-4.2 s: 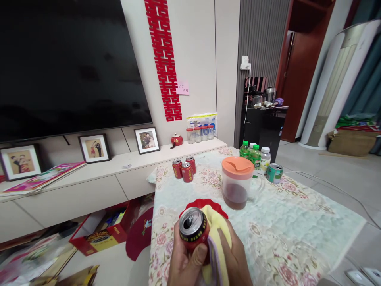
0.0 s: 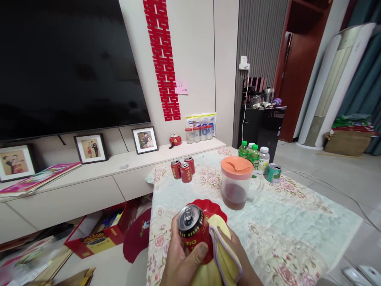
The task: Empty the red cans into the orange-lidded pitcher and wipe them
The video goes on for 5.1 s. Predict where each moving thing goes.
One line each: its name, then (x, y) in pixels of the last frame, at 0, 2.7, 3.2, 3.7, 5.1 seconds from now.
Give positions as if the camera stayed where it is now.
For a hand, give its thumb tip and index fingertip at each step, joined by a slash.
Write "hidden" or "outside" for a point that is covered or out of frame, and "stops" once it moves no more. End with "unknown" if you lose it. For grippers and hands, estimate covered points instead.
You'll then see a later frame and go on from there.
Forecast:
red drink can: (195, 231) (201, 225) (217, 248) (198, 231) (226, 226)
yellow cloth: hidden (215, 249) (237, 240) (216, 246) (242, 230)
left hand: (203, 238)/(190, 212) (201, 228)/(197, 215) (227, 266)/(214, 230) (199, 238)/(196, 212) (218, 237)/(222, 211)

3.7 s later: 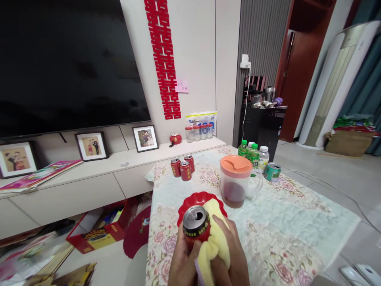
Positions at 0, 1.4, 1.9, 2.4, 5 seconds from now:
red drink can: (196, 227) (224, 223) (221, 228) (226, 226) (204, 205)
yellow cloth: (213, 242) (238, 225) hidden hidden (213, 215)
left hand: (197, 235)/(195, 209) (216, 234)/(221, 209) (214, 246)/(223, 213) (221, 243)/(227, 214) (202, 207)/(205, 191)
right hand: (214, 250)/(213, 218) (243, 224)/(236, 207) unknown

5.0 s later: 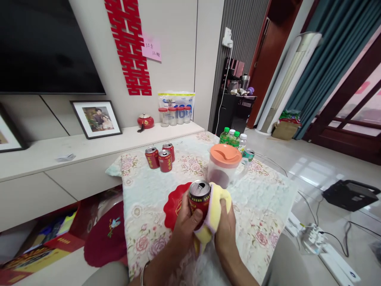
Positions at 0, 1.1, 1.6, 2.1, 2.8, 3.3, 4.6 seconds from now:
red drink can: (199, 202) (205, 208) (207, 213) (207, 213) (199, 202) (205, 207) (249, 162)
yellow cloth: (213, 213) hidden (226, 228) (225, 240) (224, 236) (224, 219) (224, 219)
left hand: (200, 206)/(196, 185) (209, 224)/(203, 188) (211, 228)/(207, 194) (212, 235)/(212, 198) (204, 212)/(201, 189) (208, 220)/(204, 192) (191, 191)/(189, 181)

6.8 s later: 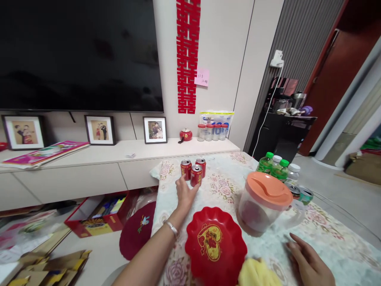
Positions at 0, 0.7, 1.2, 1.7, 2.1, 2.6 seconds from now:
red drink can: (196, 176) (197, 173) (205, 194) (208, 211) (211, 229) (212, 229)
orange-lidded pitcher: (263, 203) (263, 203) (263, 203) (263, 203) (261, 204) (271, 215)
left hand: (197, 184)/(187, 175) (198, 173)/(191, 171) (212, 193)/(199, 185) unknown

